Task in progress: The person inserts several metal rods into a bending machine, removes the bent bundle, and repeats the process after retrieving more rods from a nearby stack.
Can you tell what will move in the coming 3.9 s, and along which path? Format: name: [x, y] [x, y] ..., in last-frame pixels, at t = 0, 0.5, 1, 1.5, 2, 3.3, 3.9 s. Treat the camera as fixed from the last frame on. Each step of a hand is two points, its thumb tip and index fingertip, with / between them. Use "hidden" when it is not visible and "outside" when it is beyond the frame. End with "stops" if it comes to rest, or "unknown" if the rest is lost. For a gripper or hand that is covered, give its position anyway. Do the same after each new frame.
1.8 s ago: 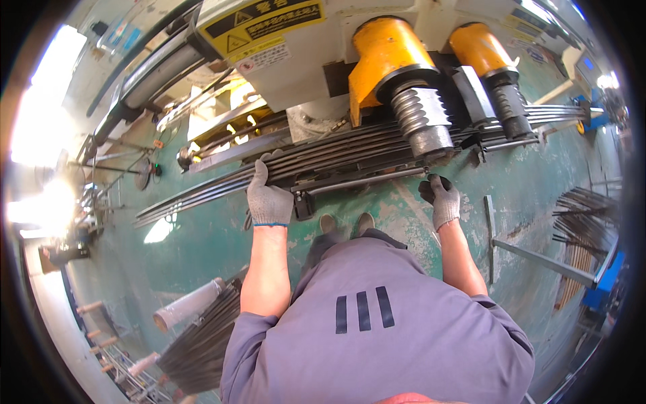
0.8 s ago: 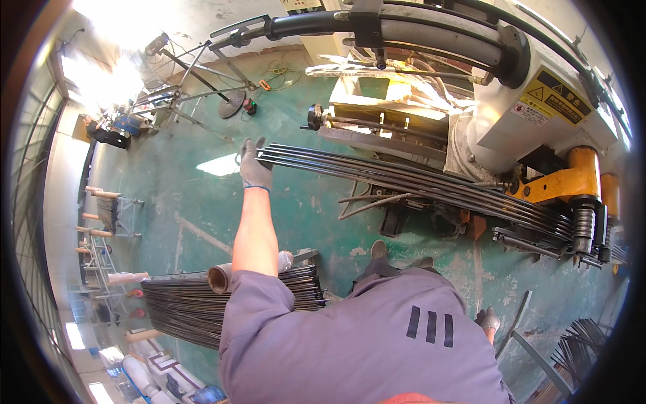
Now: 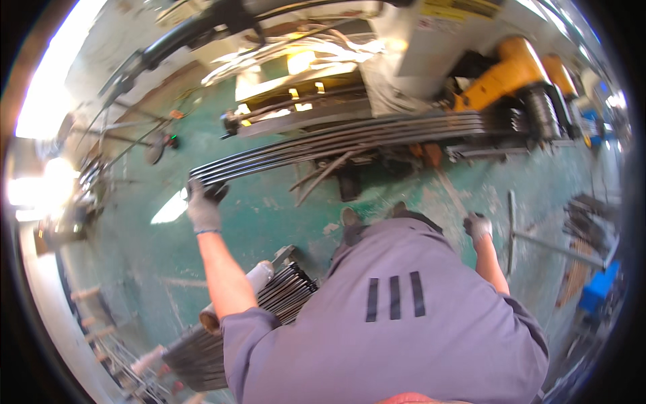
bundle of dark metal rods: [404, 129] [440, 137] [457, 144] [470, 119] [529, 118] [561, 129] [558, 130]
left hand: [192, 179]/[197, 170] [197, 186]/[209, 168] [393, 153]/[387, 142] [397, 140]/[402, 134] [386, 129]/[394, 116] unknown
right hand: [470, 211]/[467, 214] [470, 188]/[468, 191] [485, 178]/[485, 179] [511, 176]/[508, 174] [547, 133]/[541, 125] [550, 110]/[544, 104] [539, 109]/[540, 101]

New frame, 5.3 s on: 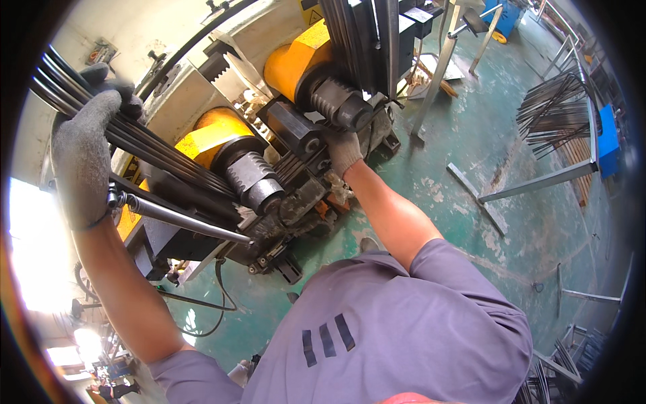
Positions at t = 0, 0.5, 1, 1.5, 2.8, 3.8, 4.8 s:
bundle of dark metal rods: [289, 169] [291, 167] [291, 167] [302, 170] [586, 142] hidden hidden
left hand: [109, 94]/[114, 80] [110, 107]/[107, 89] [100, 127]/[94, 115] [79, 152]/[78, 140] [518, 221]/[512, 212] outside outside
right hand: [317, 131]/[314, 124] [315, 130]/[313, 123] [311, 134]/[311, 126] [314, 146]/[312, 135] [590, 147]/[591, 149] [434, 251]/[431, 239] [301, 385]/[284, 379]

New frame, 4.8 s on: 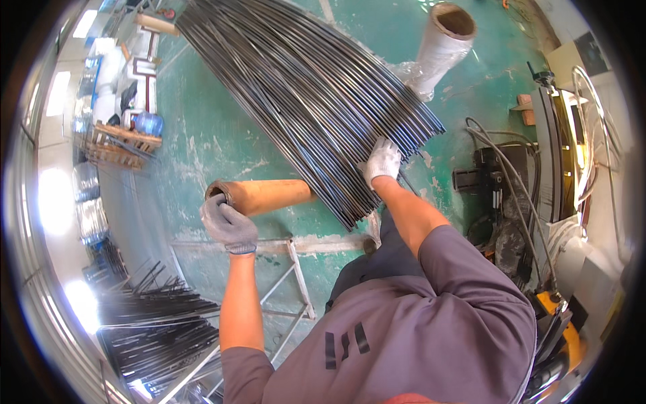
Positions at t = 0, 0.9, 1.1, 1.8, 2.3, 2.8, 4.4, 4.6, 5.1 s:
bundle of dark metal rods: hidden hidden [306, 95] [373, 213] [452, 322] [515, 345] [547, 325] [548, 327] [548, 319]
left hand: [224, 204]/[225, 199] [228, 200]/[227, 195] [251, 208]/[244, 202] [343, 184]/[353, 183] [460, 254]/[453, 265] [553, 316]/[557, 310] [594, 216]/[591, 226] [588, 250]/[584, 259] [589, 229]/[587, 233]
right hand: [365, 162]/[385, 144] [368, 149]/[368, 155] [364, 152]/[366, 162] [441, 348]/[445, 353] [462, 369]/[461, 370] [495, 369]/[499, 365] [520, 343]/[521, 342] stops

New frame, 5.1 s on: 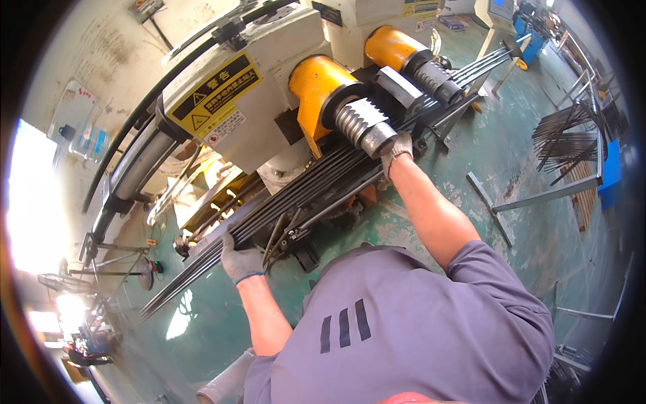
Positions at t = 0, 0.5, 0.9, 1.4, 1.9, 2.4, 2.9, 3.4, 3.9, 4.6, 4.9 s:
bundle of dark metal rods: [333, 169] [332, 171] [332, 172] [312, 186] [276, 211] [259, 228] [267, 222] [321, 193] [346, 196] [337, 163] [335, 154]
left hand: [223, 233]/[228, 224] [204, 251]/[208, 240] [228, 233]/[235, 223] [246, 223]/[255, 213] [158, 311]/[161, 300] [156, 307]/[160, 297] [156, 305]/[164, 296] [162, 310]/[164, 297] [289, 235]/[281, 227] [279, 244]/[283, 234] [247, 249]/[255, 243]
right hand: [386, 151]/[383, 148] [381, 172]/[381, 153] [412, 152]/[405, 159] [401, 173]/[399, 180] [428, 222]/[428, 230] [424, 243]/[424, 249] [401, 240]/[402, 244] [388, 235]/[391, 238] [413, 199]/[409, 198] [425, 201]/[424, 201] [420, 140]/[417, 135]

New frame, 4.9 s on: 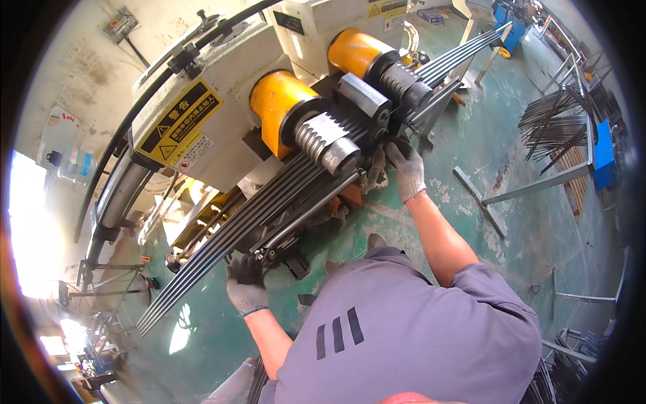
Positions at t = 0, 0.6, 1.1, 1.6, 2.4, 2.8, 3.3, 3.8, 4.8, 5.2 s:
bundle of dark metal rods: [308, 167] [346, 133] [345, 133] [348, 135] [346, 135] [347, 133] [346, 134] [341, 144] [346, 146] [442, 176]
left hand: [230, 267]/[237, 261] [141, 255]/[156, 232] [131, 112]/[128, 99] outside outside outside outside [229, 9]/outside [212, 18]/[202, 16] [359, 171]/[324, 129]
right hand: [391, 146]/[389, 140] [388, 112]/[380, 110] [370, 104]/[366, 98] [372, 98]/[370, 91] [367, 97]/[367, 92] [366, 97]/[365, 93] [364, 104]/[362, 95] [359, 124]/[350, 113] [354, 131]/[353, 119] [440, 148]/[436, 150]

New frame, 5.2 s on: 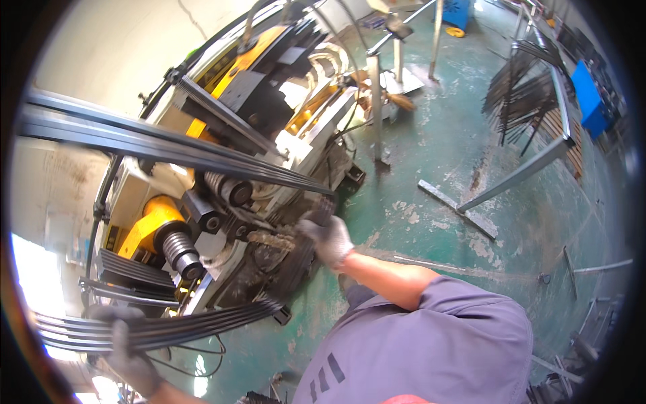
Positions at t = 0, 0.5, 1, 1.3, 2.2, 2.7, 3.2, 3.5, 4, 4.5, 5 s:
bundle of dark metal rods: [301, 255] [572, 176] [558, 107] [548, 92] hidden hidden hidden hidden hidden hidden hidden
left hand: [117, 318]/[110, 299] [391, 285]/[391, 268] [484, 205]/[480, 197] [470, 231]/[465, 228] outside outside outside outside outside outside outside
right hand: [309, 217]/[308, 218] [565, 162]/[564, 163] [567, 111]/[566, 111] [560, 90]/[559, 89] [356, 293]/[351, 284] outside/[283, 403] outside outside outside outside [308, 389]/[301, 377]

